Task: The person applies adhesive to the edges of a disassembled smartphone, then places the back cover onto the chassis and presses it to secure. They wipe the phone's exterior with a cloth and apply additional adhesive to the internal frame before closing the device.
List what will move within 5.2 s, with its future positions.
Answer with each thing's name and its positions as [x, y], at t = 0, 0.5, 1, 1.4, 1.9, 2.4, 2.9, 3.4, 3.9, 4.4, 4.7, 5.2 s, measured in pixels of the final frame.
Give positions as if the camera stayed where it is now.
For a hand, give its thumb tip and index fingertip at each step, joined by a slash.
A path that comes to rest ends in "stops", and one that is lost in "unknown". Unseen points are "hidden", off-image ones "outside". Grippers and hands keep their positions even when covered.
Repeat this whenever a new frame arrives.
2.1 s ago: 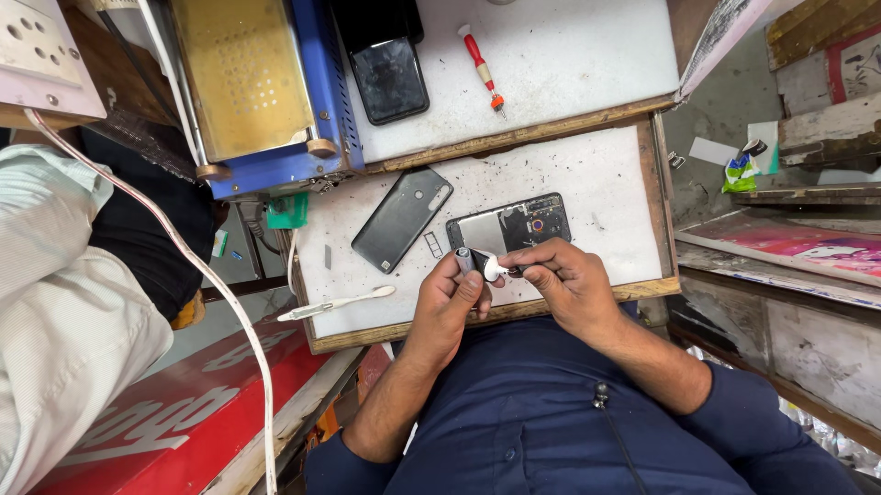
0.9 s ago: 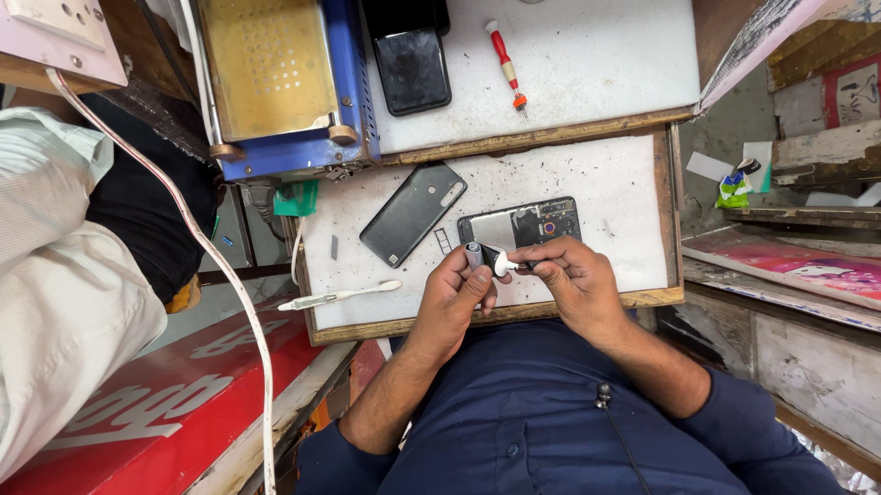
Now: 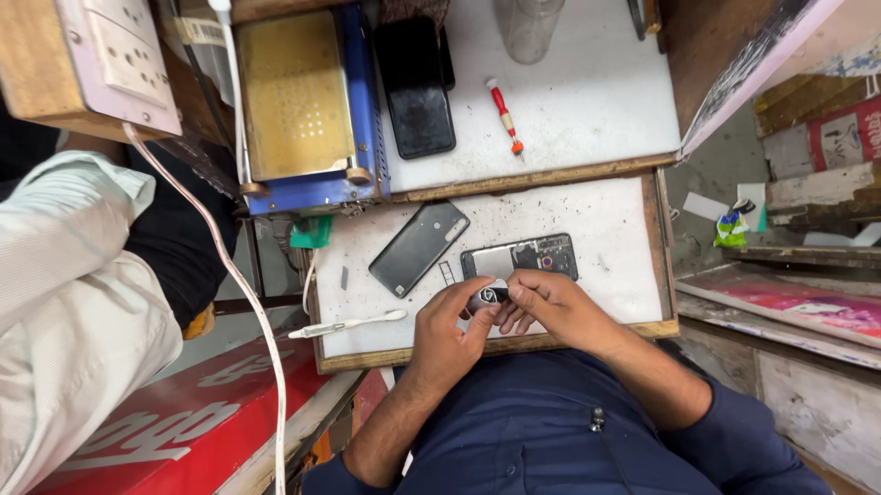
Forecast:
adhesive tube: [489, 296] [624, 71] [644, 23] stops
phone back cover: [418, 247] [421, 235] [443, 289] [486, 339] [385, 368] [499, 284] [509, 275] [505, 271] [505, 266] [511, 263] stops
left hand: [495, 309]/[486, 277] [418, 280]/[403, 244] [427, 330]/[408, 271] [473, 363]/[482, 302] [346, 381]/[420, 340] [499, 318]/[501, 270] [512, 314]/[514, 264] [512, 313]/[513, 264] [531, 327]/[534, 278] [532, 313]/[537, 270] [540, 304]/[544, 253] [545, 307]/[535, 253]
right hand: [518, 289]/[509, 309] [612, 99]/[592, 113] [622, 183]/[597, 190] [516, 325]/[505, 312] [585, 286]/[577, 273] [591, 257]/[585, 243] [579, 263]/[577, 250] [555, 285]/[552, 271] [554, 282]/[550, 265] [558, 307]/[556, 270] [561, 298]/[559, 271] [551, 293]/[551, 262]

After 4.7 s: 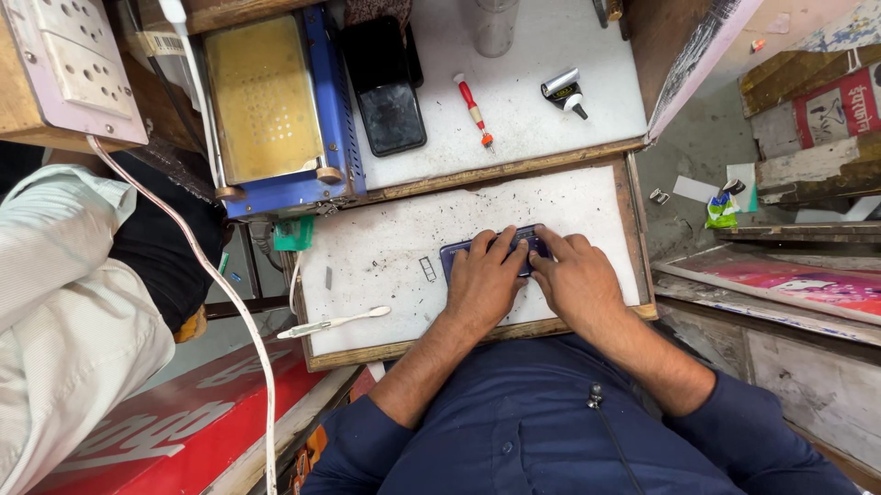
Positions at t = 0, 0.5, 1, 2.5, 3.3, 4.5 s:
phone back cover: [497, 254] [498, 255] [501, 257] [492, 240] [502, 236] [527, 254]
smartphone chassis: [497, 254] [498, 252] [499, 255] [492, 241] [502, 235] [524, 246]
left hand: [523, 285]/[523, 243] [527, 287]/[516, 244] [483, 295]/[464, 258] [469, 279]/[455, 263] [444, 276]/[441, 271] [481, 264]/[483, 247]
right hand: [539, 279]/[537, 257] [531, 276]/[529, 250] [546, 271]/[551, 239] [532, 262]/[539, 235] [445, 301]/[438, 230] [563, 241]/[559, 212]

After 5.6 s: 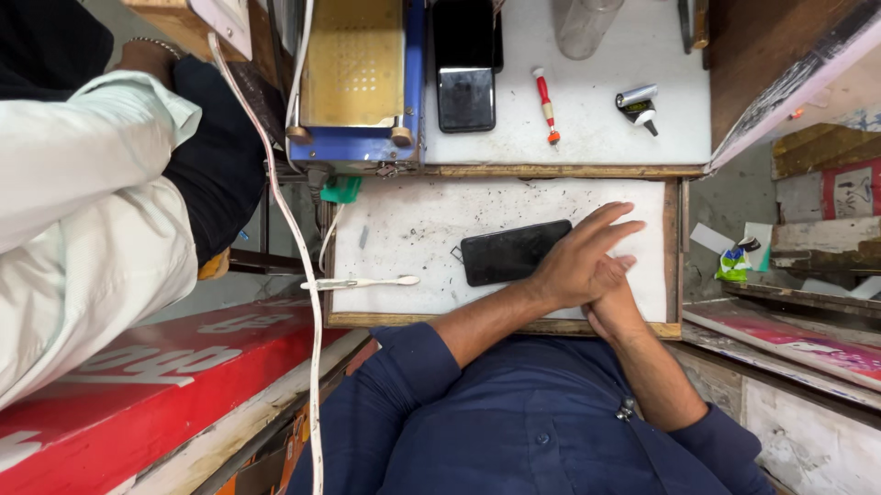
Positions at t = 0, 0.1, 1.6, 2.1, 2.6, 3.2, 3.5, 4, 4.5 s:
smartphone chassis: [516, 253] [516, 253] [541, 257] [535, 258] [529, 254] [528, 253] [519, 250] [520, 250] [528, 252]
black phone display panel: [516, 253] [516, 253] [544, 257] [536, 258] [529, 254] [528, 253] [519, 250] [520, 250] [528, 252]
SIM card tray: [457, 253] [457, 253] [506, 223] [511, 222] [504, 213] hidden hidden hidden hidden
left hand: [627, 267]/[638, 223] [622, 262]/[634, 221] [502, 220]/[507, 212] [504, 220]/[513, 212] [510, 219]/[495, 205] [519, 246]/[509, 214] [501, 246]/[483, 207] [501, 244]/[491, 206] [511, 244]/[505, 209]
right hand: [581, 258]/[568, 251] [585, 256]/[568, 251] [546, 226]/[528, 210] [543, 229]/[525, 212] [541, 228]/[529, 208] [539, 230]/[532, 208] [552, 223]/[520, 210] [546, 225]/[509, 224] [551, 234]/[514, 232]

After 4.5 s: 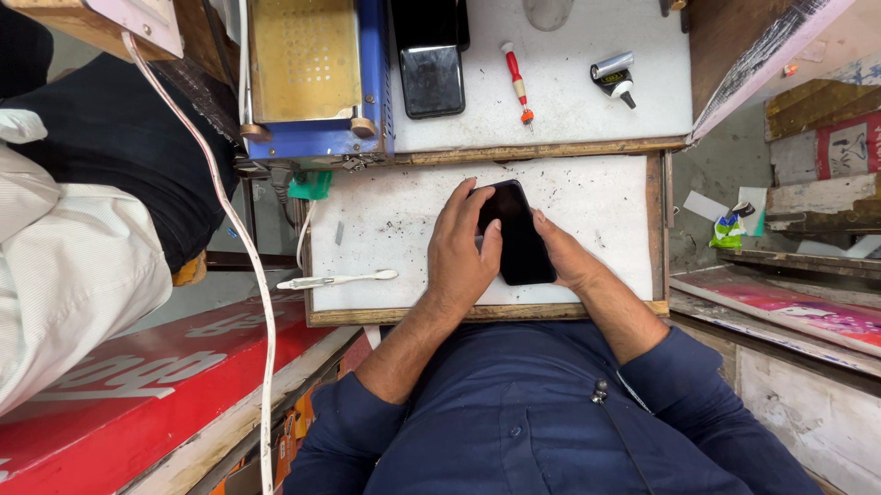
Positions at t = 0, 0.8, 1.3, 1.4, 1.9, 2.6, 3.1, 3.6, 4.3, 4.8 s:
smartphone chassis: [515, 232] [505, 231] [487, 249] [484, 247] [501, 245] [517, 240] [528, 244] [530, 246] [538, 250] [544, 245]
black phone display panel: [515, 232] [507, 253] [500, 257] [498, 257] [491, 261] [502, 256] [515, 260] [519, 263] [533, 267] [544, 264]
left hand: [495, 225]/[487, 189] [473, 244]/[469, 220] [471, 253]/[445, 200] [477, 259]/[454, 204] [481, 261]/[458, 215] [497, 262]/[466, 211] [507, 266]/[482, 219] [507, 266]/[483, 221] [389, 227]/[371, 208] [360, 233]/[356, 229]
right hand: [537, 212]/[501, 212] [524, 210]/[493, 227] [493, 267]/[474, 223] [488, 270]/[474, 222] [497, 266]/[487, 214] [519, 239]/[506, 205] [541, 247]/[517, 220] [545, 250]/[521, 222] [556, 257]/[517, 223] [578, 253]/[522, 218]

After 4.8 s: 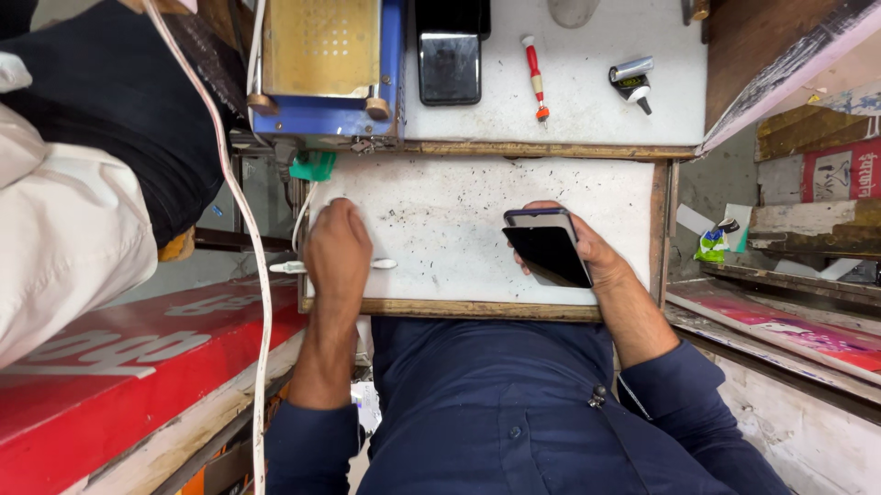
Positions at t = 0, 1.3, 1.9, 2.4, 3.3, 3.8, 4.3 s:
smartphone chassis: [548, 237] [546, 239] [546, 242] [546, 242] [534, 232] [523, 241] [556, 241]
black phone display panel: [546, 256] [540, 255] [541, 257] [539, 261] [541, 269] [536, 279] [537, 311]
left hand: [359, 212]/[354, 208] [506, 227]/[512, 216] [507, 225]/[511, 215] [509, 237]/[510, 227] [360, 156]/[322, 144] [511, 278]/[510, 259] [499, 328]/[516, 319]
right hand: [583, 246]/[525, 208] [567, 243]/[514, 219] [567, 247]/[515, 223] [564, 250]/[512, 229] [556, 256]/[511, 228] [536, 261]/[511, 223] [568, 248]/[535, 206]

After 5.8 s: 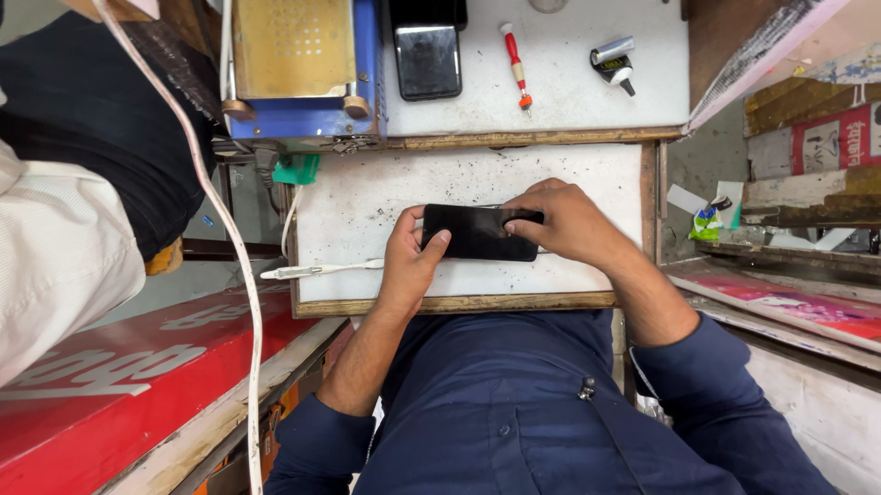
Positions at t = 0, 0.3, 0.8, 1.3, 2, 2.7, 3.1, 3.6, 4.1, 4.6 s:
smartphone chassis: [502, 231] [531, 256] stops
black phone display panel: [480, 232] [481, 220] [475, 202] [477, 200] [489, 203] [501, 213] [499, 217] [499, 222] [467, 218] [462, 233]
left hand: [448, 231]/[442, 211] [451, 234]/[452, 225] [470, 220]/[474, 216] [476, 229]/[473, 223] [475, 220]/[470, 234] [484, 220]/[477, 229] [459, 192]/[461, 202] [458, 197]/[464, 192] [422, 212]/[419, 199] [430, 243]/[406, 201]
right hand: [510, 231]/[506, 210] [513, 213]/[510, 208] [513, 207]/[516, 205] [516, 217]/[523, 214] [519, 217]/[522, 209] [505, 167]/[503, 166] [484, 169]/[481, 174] [461, 180]/[458, 184] [544, 179]/[538, 170] [564, 238]/[565, 203]

